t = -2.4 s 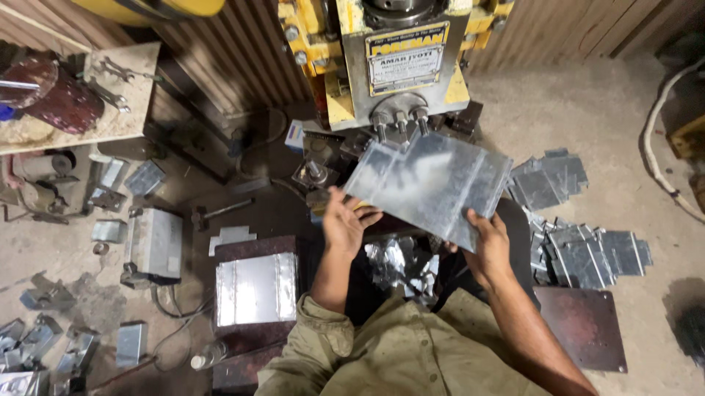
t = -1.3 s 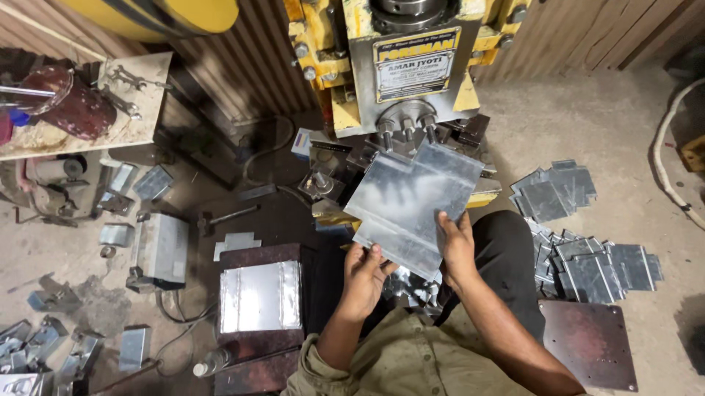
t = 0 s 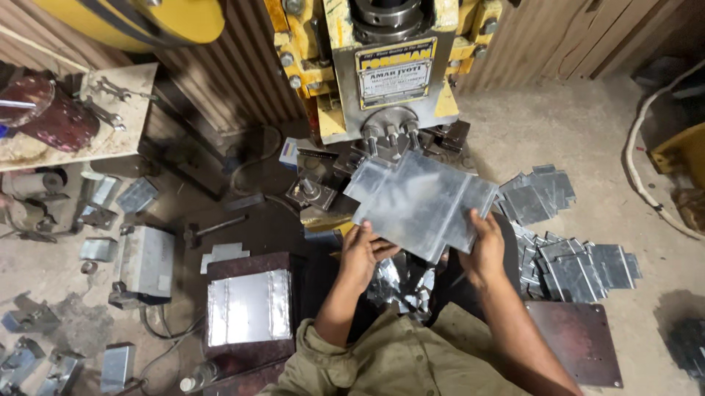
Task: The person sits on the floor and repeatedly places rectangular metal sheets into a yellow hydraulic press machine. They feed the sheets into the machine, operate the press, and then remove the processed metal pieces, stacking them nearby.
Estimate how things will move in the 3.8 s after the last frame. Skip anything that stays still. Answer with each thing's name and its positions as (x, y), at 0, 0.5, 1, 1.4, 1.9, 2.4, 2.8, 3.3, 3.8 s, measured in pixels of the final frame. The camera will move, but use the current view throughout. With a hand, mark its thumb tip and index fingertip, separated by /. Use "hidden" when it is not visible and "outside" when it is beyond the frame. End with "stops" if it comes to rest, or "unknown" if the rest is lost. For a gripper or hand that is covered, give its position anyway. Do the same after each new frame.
galvanized metal sheet: (420, 205) (430, 202) (427, 201) (416, 232) (408, 235) (400, 221) (400, 217) (406, 223) (581, 159)
left hand: (365, 220)/(378, 226) (374, 217)/(383, 229) (373, 215)/(389, 223) (327, 223)/(355, 223) (370, 282)/(366, 261) (369, 259)/(368, 241) (368, 258)/(367, 240) (377, 261)/(372, 237) (319, 275)/(328, 270)
right hand: (474, 213)/(468, 202) (485, 204)/(481, 194) (482, 202)/(474, 193) (473, 217)/(463, 215) (480, 234)/(450, 225) (437, 209)/(424, 207) (436, 203)/(422, 203) (442, 211)/(430, 211) (627, 173)/(611, 159)

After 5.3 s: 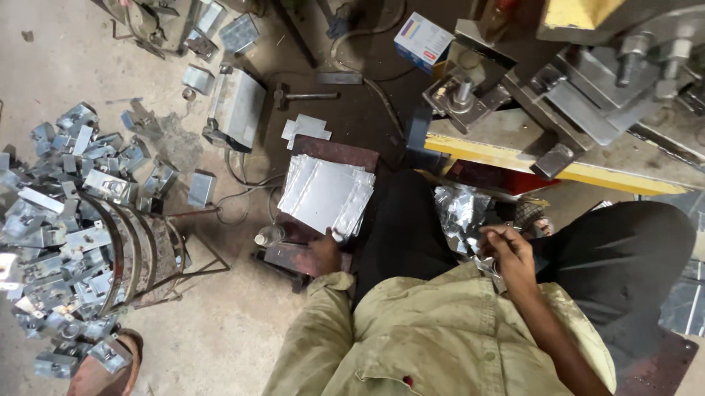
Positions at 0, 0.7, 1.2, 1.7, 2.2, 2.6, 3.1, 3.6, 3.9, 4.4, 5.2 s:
galvanized metal sheet: (325, 196) (316, 199) (569, 248) (607, 183) (592, 174) (583, 194) (652, 207) (663, 195) (652, 196) (653, 192) (615, 214)
left hand: (328, 230)/(305, 242) (296, 217)/(289, 211) (461, 193)/(472, 186) (401, 158)/(415, 141) (389, 166)/(408, 158) (406, 150)/(425, 142) (520, 201)/(513, 172) (513, 168)/(527, 172) (506, 163)/(516, 173) (508, 162)/(516, 167) (447, 144)/(481, 149)
right hand: (491, 235)/(482, 232) (499, 250)/(490, 247) (573, 266)/(578, 240) (623, 195)/(622, 174) (610, 188)/(611, 169) (612, 207)/(600, 186) outside/(657, 213) (686, 221)/(662, 206) (680, 219)/(658, 204) (685, 220)/(659, 204) (664, 227)/(645, 214)

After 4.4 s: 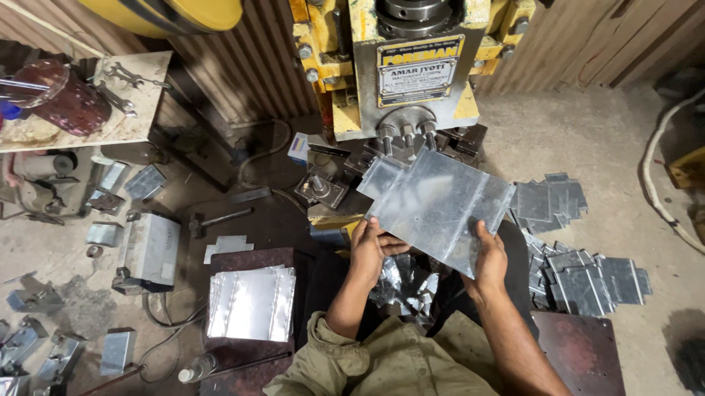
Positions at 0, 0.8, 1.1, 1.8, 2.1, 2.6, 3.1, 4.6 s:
galvanized metal sheet: (436, 209) (424, 228) (404, 228) (413, 208) (409, 206) (410, 227) (427, 207) (426, 206)
left hand: (373, 217)/(384, 219) (329, 215)/(355, 212) (341, 259)/(357, 251) (359, 244)/(364, 231) (356, 243)/(362, 227) (315, 229)/(345, 215) (369, 226)/(372, 216) (370, 221)/(377, 210)
right hand: (482, 223)/(472, 218) (480, 233)/(473, 228) (506, 226)/(459, 218) (440, 227)/(438, 216) (434, 223)/(431, 215) (448, 237)/(444, 225) (487, 233)/(470, 222) (484, 226)/(465, 220)

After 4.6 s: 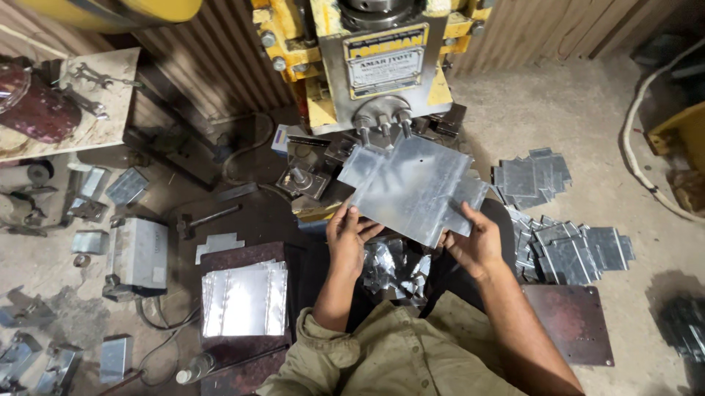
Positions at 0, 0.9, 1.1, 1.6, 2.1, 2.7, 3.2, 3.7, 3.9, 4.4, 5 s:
galvanized metal sheet: (411, 189) (547, 155) (512, 173) stops
galvanized metal sheet: (245, 299) (245, 299) (245, 299) (240, 299) (246, 242) (391, 223) (390, 202) (387, 197) (390, 224) (417, 200) (416, 192)
left hand: (354, 208)/(360, 196) (297, 248)/(298, 244) (255, 293)/(232, 307) (251, 309)/(255, 312) (231, 309)/(227, 296) (303, 226)/(339, 229) (279, 244)/(314, 236) (281, 236)/(314, 228) (295, 227)/(322, 222) (368, 221)/(363, 205) (367, 212)/(363, 197)
right hand: (466, 204)/(448, 199) (544, 179)/(529, 173) (485, 198)/(477, 199) (439, 211)/(433, 216) (419, 232)/(409, 233) (424, 257)/(421, 243) (417, 225)/(414, 214) (412, 222)/(411, 212) (427, 247)/(427, 233) (473, 219)/(462, 211) (463, 198)/(455, 194)

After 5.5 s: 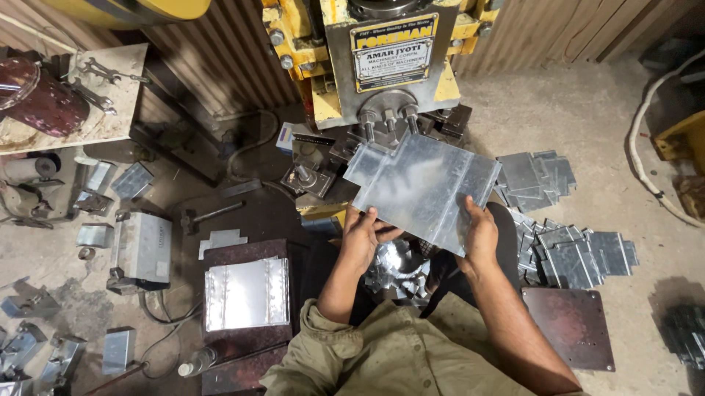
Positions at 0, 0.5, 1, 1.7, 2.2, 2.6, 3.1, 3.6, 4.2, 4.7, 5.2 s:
galvanized metal sheet: (422, 192) (417, 211) (397, 205) (397, 195) (409, 232) (417, 197) (420, 190) (419, 186) (418, 186) (462, 217) (580, 154)
left hand: (372, 210)/(370, 196) (320, 206)/(338, 203) (356, 249)/(343, 230) (356, 232)/(347, 216) (326, 219)/(347, 209) (367, 219)/(366, 207) (366, 208)/(368, 194) (363, 203)/(365, 188) (364, 199)/(367, 186) (364, 246)/(378, 238) (323, 242)/(329, 235)
right hand: (470, 198)/(459, 194) (466, 213)/(458, 207) (443, 217)/(430, 204) (429, 200)/(430, 187) (451, 208)/(441, 206) (487, 205)/(460, 197) (476, 197)/(459, 191) (474, 192)/(458, 187) (472, 190)/(456, 185) (525, 241)/(521, 230) (556, 206)/(547, 201)

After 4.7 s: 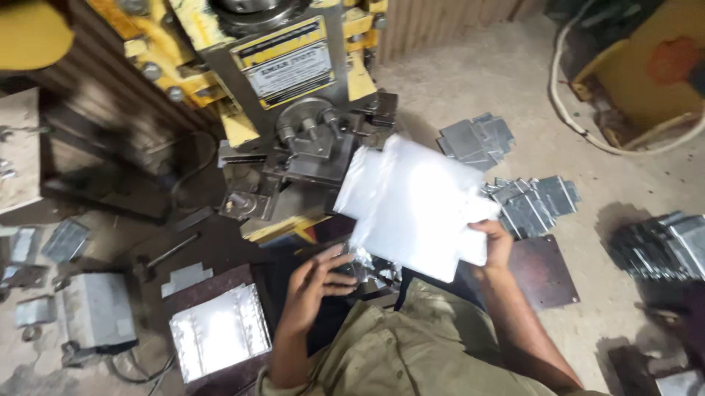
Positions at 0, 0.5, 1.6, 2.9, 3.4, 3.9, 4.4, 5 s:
galvanized metal sheet: (416, 208) (511, 127) (466, 167) stops
galvanized metal sheet: (220, 332) (220, 332) (220, 332) (212, 337) (211, 347) (203, 348) (210, 355) (188, 342)
left hand: (320, 262)/(334, 250) (282, 265)/(288, 256) (263, 308)/(242, 288) (231, 349)/(206, 391) (247, 357)/(233, 357) (238, 351)/(225, 357) (250, 360)/(250, 367) (184, 374)/(188, 368)
right hand: (474, 221)/(469, 211) (497, 180)/(488, 177) (349, 261)/(343, 261) (338, 282)/(332, 283) (336, 281)/(329, 283) (335, 279)/(328, 281) (340, 277)/(334, 279) (351, 275)/(348, 279)

